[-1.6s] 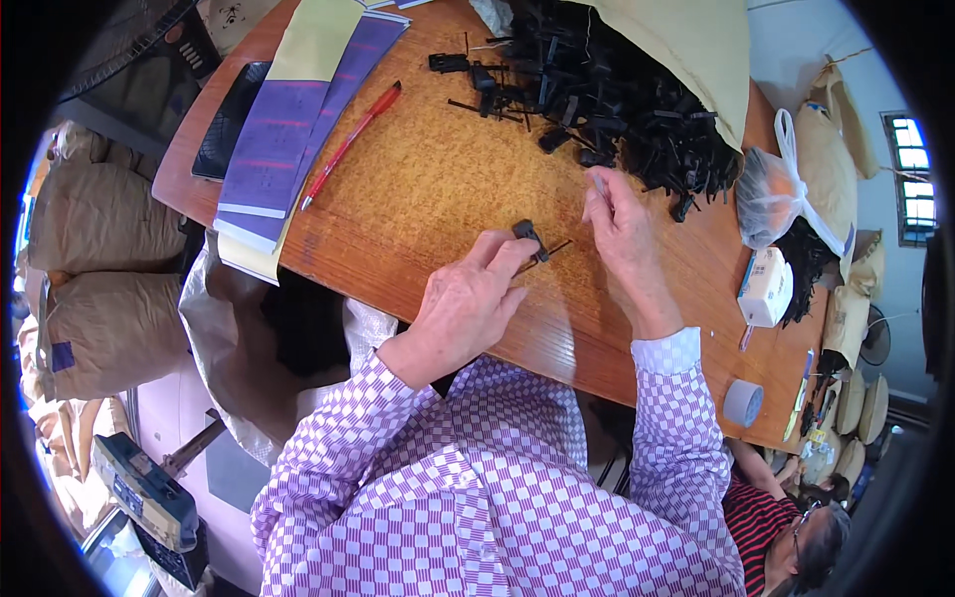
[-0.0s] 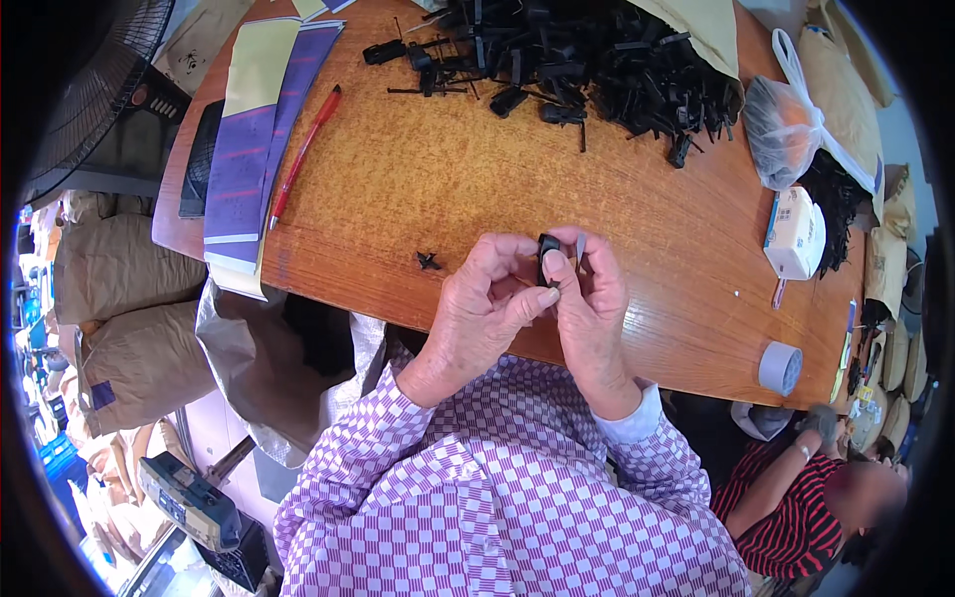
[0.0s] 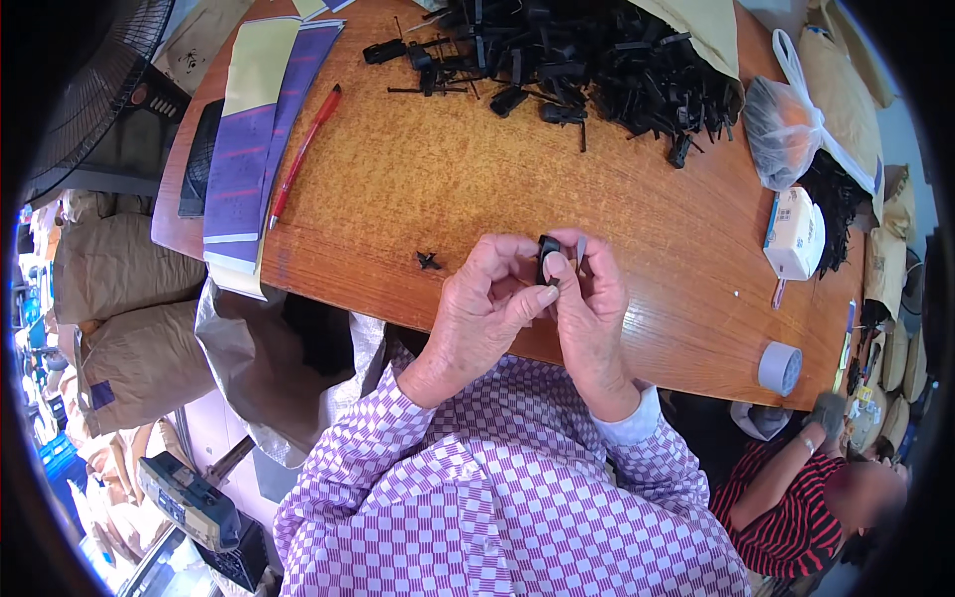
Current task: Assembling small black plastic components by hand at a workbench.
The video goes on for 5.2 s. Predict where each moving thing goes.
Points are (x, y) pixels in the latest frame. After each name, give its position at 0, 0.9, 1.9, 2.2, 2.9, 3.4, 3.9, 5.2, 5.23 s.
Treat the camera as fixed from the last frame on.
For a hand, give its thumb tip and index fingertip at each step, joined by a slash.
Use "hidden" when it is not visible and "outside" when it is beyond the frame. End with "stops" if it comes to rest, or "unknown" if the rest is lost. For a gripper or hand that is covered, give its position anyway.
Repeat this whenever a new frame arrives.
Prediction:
small metal blade: (580, 249) (520, 270) (572, 255) (550, 262) (517, 271) (553, 259) (602, 143) (522, 251) (522, 253)
black plastic clip: (548, 258) (510, 266) (535, 286) (518, 286) (501, 276) hidden hidden hidden hidden
black plastic clip: (561, 113) (561, 113) (561, 113) (561, 113) (561, 113) (561, 113) (561, 113) (495, 246) (497, 247)
left hand: (549, 293)/(535, 249) (510, 286)/(515, 245) (526, 290)/(537, 251) (524, 306)/(529, 253) (508, 291)/(508, 262) (360, 302)/(360, 291) (312, 330)/(292, 302) (494, 271)/(490, 215) (495, 270)/(493, 216)
right hand: (550, 260)/(551, 239) (522, 276)/(517, 250) (551, 273)/(544, 263) (530, 286)/(524, 289) (519, 283)/(514, 285) (553, 269)/(547, 260) (595, 153)/(612, 152) (540, 249)/(514, 245) (536, 252)/(512, 244)

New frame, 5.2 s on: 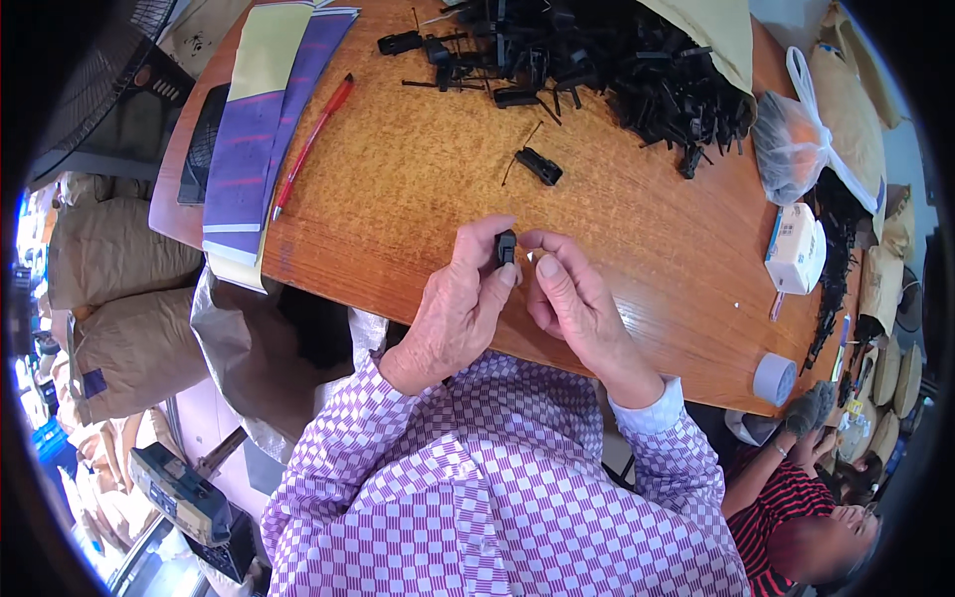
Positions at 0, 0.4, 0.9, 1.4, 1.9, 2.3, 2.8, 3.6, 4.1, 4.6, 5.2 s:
small metal blade: (533, 257) (531, 260) (542, 257) (554, 254) (573, 245) (539, 257) (501, 277) (553, 186) hidden hidden (512, 279)
black plastic clip: (504, 248) (522, 249) (535, 244) (500, 241) (520, 268) (512, 283) (493, 273) (473, 293) (451, 318) hidden hidden
black plastic clip: (539, 166) (539, 166) (539, 166) (539, 166) (539, 166) (539, 166) (539, 166) (539, 166) (502, 266) (484, 273) (501, 275)
left hand: (504, 272)/(505, 218) (516, 269)/(528, 228) (512, 263)/(528, 224) (505, 250)/(507, 221) (516, 263)/(528, 234) (517, 301)/(530, 254) (495, 290)/(495, 257) (472, 247)/(475, 257) (452, 242)/(504, 244) (493, 287)/(492, 251) (508, 292)/(501, 260)
right hand: (549, 257)/(523, 247) (540, 266)/(524, 240) (527, 259)/(517, 236) (546, 266)/(537, 249) (563, 259)/(547, 242) (523, 287)/(511, 279) (508, 284)/(504, 286) (534, 208)/(556, 183) (528, 273)/(523, 236) (521, 284)/(514, 251) (520, 286)/(513, 279)

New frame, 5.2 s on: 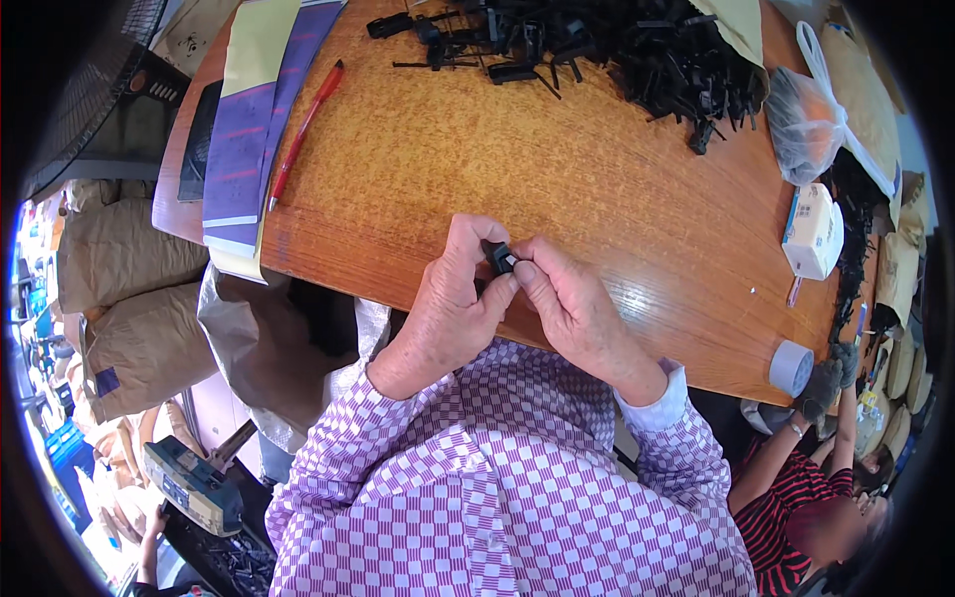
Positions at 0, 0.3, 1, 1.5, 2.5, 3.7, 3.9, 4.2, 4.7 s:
small metal blade: (512, 261) (520, 259) (547, 235) (543, 235) (457, 251) (557, 240) (562, 228) (529, 240) (506, 232)
black plastic clip: (500, 258) (507, 257) (469, 244) (502, 263) (449, 253) hidden hidden hidden hidden
black plastic clip: (510, 72) (510, 72) (510, 72) (510, 72) (510, 72) (511, 225) (509, 229) (507, 229) (497, 234)
left hand: (509, 276)/(500, 242) (514, 273)/(507, 237) (459, 244)/(473, 199) (508, 280)/(523, 230) (447, 267)/(457, 227) (512, 254)/(520, 189) (520, 249)/(517, 203) (521, 249)/(514, 207) (500, 248)/(498, 217)
right hand: (519, 269)/(513, 261) (522, 270)/(520, 261) (527, 252)/(515, 239) (518, 265)/(512, 245) (473, 251)/(452, 230) (548, 251)/(546, 276) (559, 240)/(546, 259) (542, 246)/(529, 242) (510, 242)/(509, 244)

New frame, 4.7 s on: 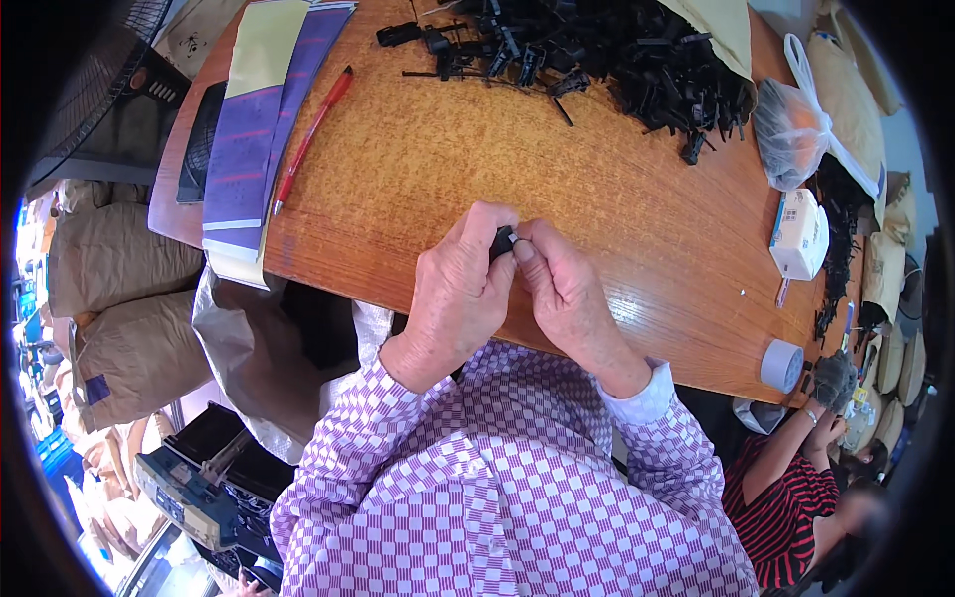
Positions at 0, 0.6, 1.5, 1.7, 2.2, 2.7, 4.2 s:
small metal blade: (513, 239) (588, 224) (527, 243) (514, 239) (446, 215) hidden (519, 239)
black plastic clip: (501, 242) (522, 248) (523, 238) (505, 235) (426, 221) (419, 265) hidden
black plastic clip: (449, 63) (449, 63) (449, 63) (449, 63) (449, 63) (444, 50) (505, 240)
left hand: (506, 255)/(506, 225) (521, 240)/(536, 200) (516, 254)/(525, 211) (501, 251)/(511, 207) (437, 229)/(437, 186) (401, 225)/(421, 229) (516, 256)/(513, 218)
right hand: (518, 248)/(515, 251) (575, 239)/(553, 224) (542, 241)/(512, 228) (518, 246)/(500, 228) (449, 223)/(440, 214) (440, 93)/(443, 75) (527, 246)/(524, 248)

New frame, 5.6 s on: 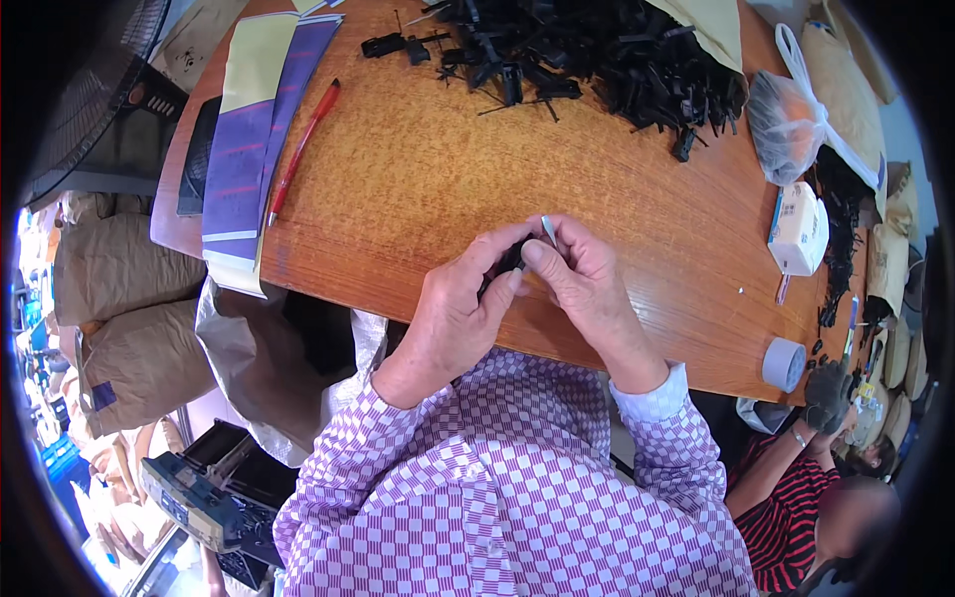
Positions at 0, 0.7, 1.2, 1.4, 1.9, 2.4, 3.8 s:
small metal blade: (548, 230) (436, 241) (562, 110) (602, 128) (580, 211) (547, 274) hidden
black plastic clip: (515, 257) (421, 240) hidden hidden hidden hidden hidden
black plastic clip: (558, 88) (558, 88) (560, 90) (573, 116) (551, 211) (518, 234) (508, 212)
black plastic clip: hidden hidden hidden (546, 84) (528, 159) stops
left hand: (517, 275)/(530, 224) (432, 256)/(433, 219) (308, 337)/(299, 313) (356, 308)/(351, 278) (520, 183)/(543, 187) (492, 229)/(523, 202) (544, 222)/(535, 189)
right hand: (530, 242)/(516, 233) (442, 243)/(429, 222) (559, 118)/(578, 115) (584, 131)/(592, 146) (568, 223)/(563, 241) (543, 289)/(549, 293) (575, 219)/(559, 207)

